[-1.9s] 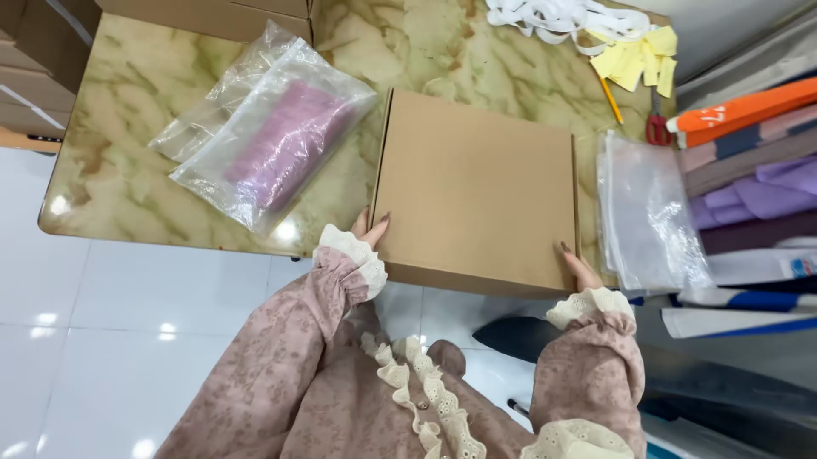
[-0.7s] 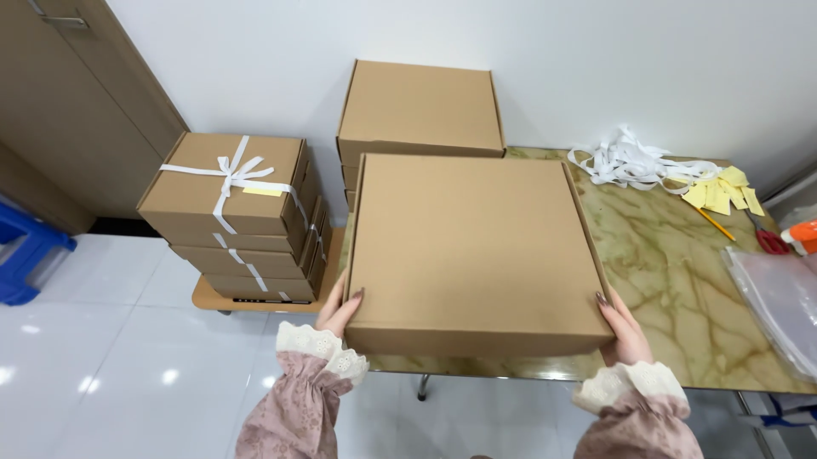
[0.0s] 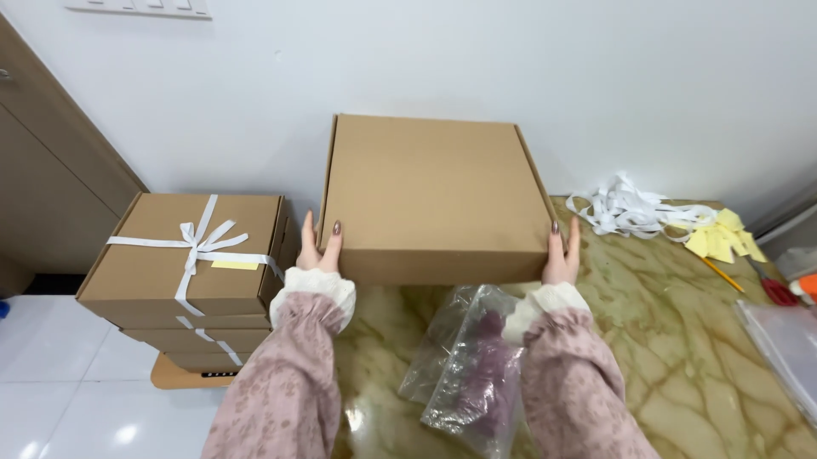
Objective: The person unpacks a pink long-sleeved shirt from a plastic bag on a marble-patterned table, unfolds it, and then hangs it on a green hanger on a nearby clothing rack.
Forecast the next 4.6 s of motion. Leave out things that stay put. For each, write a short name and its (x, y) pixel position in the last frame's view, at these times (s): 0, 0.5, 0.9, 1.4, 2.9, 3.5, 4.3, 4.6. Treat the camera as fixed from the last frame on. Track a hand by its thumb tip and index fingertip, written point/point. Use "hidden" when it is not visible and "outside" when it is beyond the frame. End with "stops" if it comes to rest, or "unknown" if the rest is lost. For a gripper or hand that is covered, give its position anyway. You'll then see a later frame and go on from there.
brown cardboard box: (437, 194) (424, 149) (420, 178) stops
clear plastic zip bag: (470, 367) (470, 367) (470, 367) (481, 365) (511, 335) (500, 353) (474, 362) (466, 363)
pink long-sleeved shirt: (488, 370) (488, 370) (488, 370) (499, 363) (535, 342) (558, 328) (567, 335) (567, 335)
left hand: (338, 225)/(308, 212) (363, 186)/(336, 153) (370, 214)/(332, 179) (425, 371)/(415, 365) (499, 375)/(490, 362) (595, 351)/(584, 318) (664, 355)/(650, 348) (679, 363)/(662, 368)
right hand: (555, 226)/(577, 214) (483, 191)/(514, 163) (513, 216)/(538, 183) (438, 415)/(458, 368) (680, 403)/(682, 396) (675, 375)/(675, 373) (695, 374)/(683, 348) (699, 378)/(684, 357)

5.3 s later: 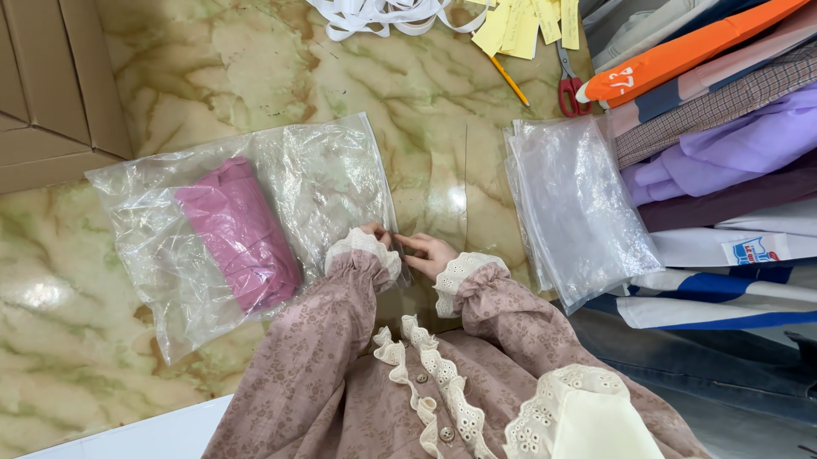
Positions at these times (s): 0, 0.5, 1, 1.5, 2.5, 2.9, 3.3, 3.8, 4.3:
clear plastic zip bag: (249, 229) (250, 231) (249, 233) (251, 234) (270, 233) (273, 235) (271, 232) (269, 232) (281, 231)
pink long-sleeved shirt: (239, 233) (239, 233) (239, 233) (240, 226) (324, 230) (406, 204) (443, 131) (338, 92) (336, 102)
left hand: (390, 237)/(387, 237) (388, 237)/(384, 237) (360, 261)/(350, 263) (216, 253)/(199, 240) (242, 242)/(209, 220) (256, 246)/(221, 219) (255, 242)/(218, 215) (255, 244)/(219, 219) (188, 272)/(148, 258)
right hand: (405, 258)/(397, 235) (401, 239)/(393, 222) (335, 213)/(306, 211) (244, 265)/(218, 266) (309, 272)/(282, 215) (388, 234)/(399, 176) (432, 152)/(456, 107) (326, 121)/(311, 63) (400, 228)/(421, 208)

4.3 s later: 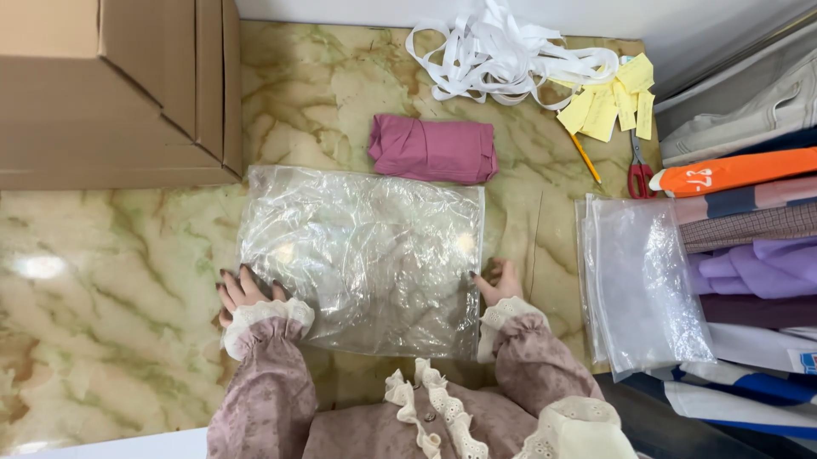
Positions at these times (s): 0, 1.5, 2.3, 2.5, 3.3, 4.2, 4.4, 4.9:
clear plastic zip bag: (364, 261) (408, 267) (414, 276) (416, 275) (418, 267) (422, 271) (418, 274) (438, 273)
left hand: (276, 287)/(243, 268) (368, 316)/(364, 304) (383, 299)/(375, 301) (380, 294)/(373, 296) (414, 288)/(400, 251) (407, 288)/(403, 248) (400, 288)/(407, 248) (366, 269)/(352, 247)
right hand: (471, 276)/(493, 260) (384, 299)/(383, 293) (446, 291)/(453, 253) (452, 286)/(456, 251) (441, 290)/(453, 258) (449, 215)/(458, 186) (458, 226)/(470, 212) (522, 256)/(526, 255)

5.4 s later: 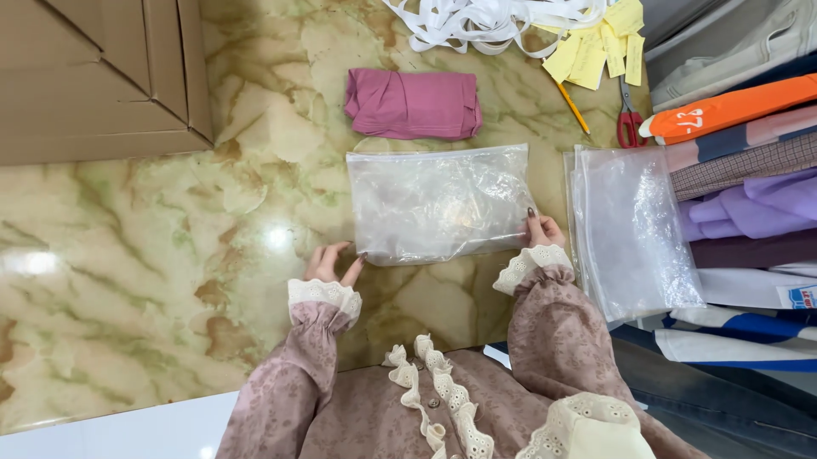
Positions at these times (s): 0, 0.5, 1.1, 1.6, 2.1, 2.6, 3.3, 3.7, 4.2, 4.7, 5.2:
clear plastic zip bag: (440, 204) (443, 206) (441, 211) (440, 217) (437, 222) (435, 232) (445, 212) (459, 204) stops
left hand: (364, 260)/(350, 246) (374, 261)/(368, 252) (366, 258)/(366, 263) (371, 252)/(377, 262) (365, 263)/(370, 276) (375, 290)/(364, 297) (378, 244)/(374, 242) (392, 264)/(393, 237) (392, 267)/(395, 251) (390, 267)/(387, 267) (386, 262)/(375, 257)
right hand: (531, 211)/(531, 220) (524, 234)/(525, 236) (529, 231)/(527, 237) (525, 235)/(523, 243) (519, 233)/(518, 243) (516, 241)/(518, 250) (520, 219)/(526, 220) (525, 224)/(556, 207) (447, 213)/(464, 181) (441, 214)/(462, 180) (438, 212)/(462, 178)

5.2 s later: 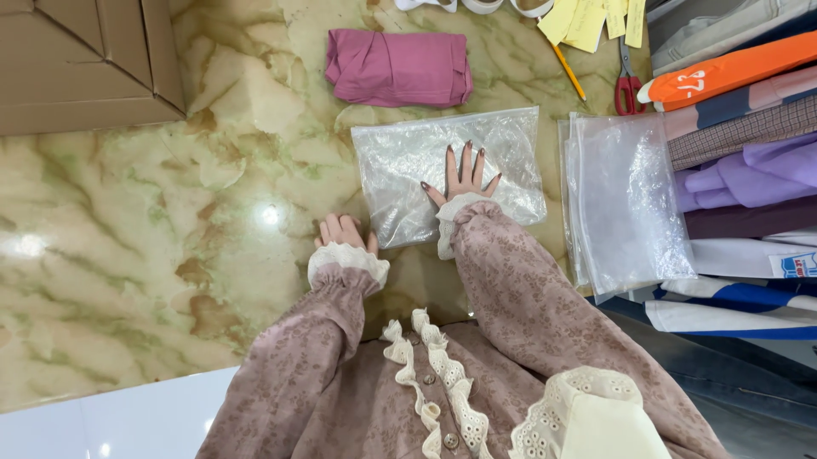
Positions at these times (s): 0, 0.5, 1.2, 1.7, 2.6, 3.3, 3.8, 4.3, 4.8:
clear plastic zip bag: (447, 176) (447, 173) (445, 174) (446, 177) (449, 184) (483, 167) (511, 178) (572, 165) (610, 178)
left hand: (372, 237)/(359, 231) (414, 216)/(395, 180) (413, 216)/(394, 179) (414, 218)/(398, 183) (419, 229)/(400, 196) (453, 235)/(434, 209) (442, 229)/(428, 199) (446, 213)/(438, 183) (445, 216)/(439, 184)
right hand: (425, 185)/(449, 147) (433, 190)/(451, 152) (498, 198)/(519, 166) (500, 199)/(522, 169) (540, 218)/(541, 213) (507, 207)/(510, 207) (537, 211)/(548, 206) (632, 186)/(629, 175) (631, 183)/(665, 156)

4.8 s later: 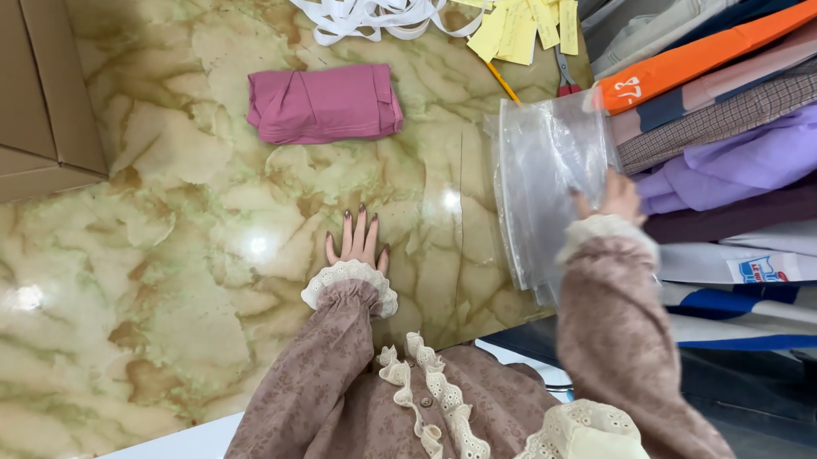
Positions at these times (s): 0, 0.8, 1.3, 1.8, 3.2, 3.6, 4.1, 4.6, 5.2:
clear plastic zip bag: (559, 191) (576, 200) stops
pink long-sleeved shirt: (324, 103) (324, 103) (324, 103) (326, 104) (311, 199) (368, 196) (388, 191) (388, 186) (333, 198)
left hand: (386, 251)/(375, 220) (387, 252)/(376, 220) (318, 234)/(288, 206) (307, 233)/(277, 206) (335, 218)/(329, 210) (336, 231)/(325, 217) (365, 225)/(344, 199) (354, 211)/(327, 186) (273, 238)/(217, 207)
right hand: (574, 198)/(605, 169) (514, 238)/(506, 200) (448, 191)/(451, 157) (339, 142)/(317, 75) (334, 247)/(341, 206) (419, 165)/(426, 160) (470, 183)/(489, 163) (384, 221)/(384, 182) (385, 219)/(388, 179)

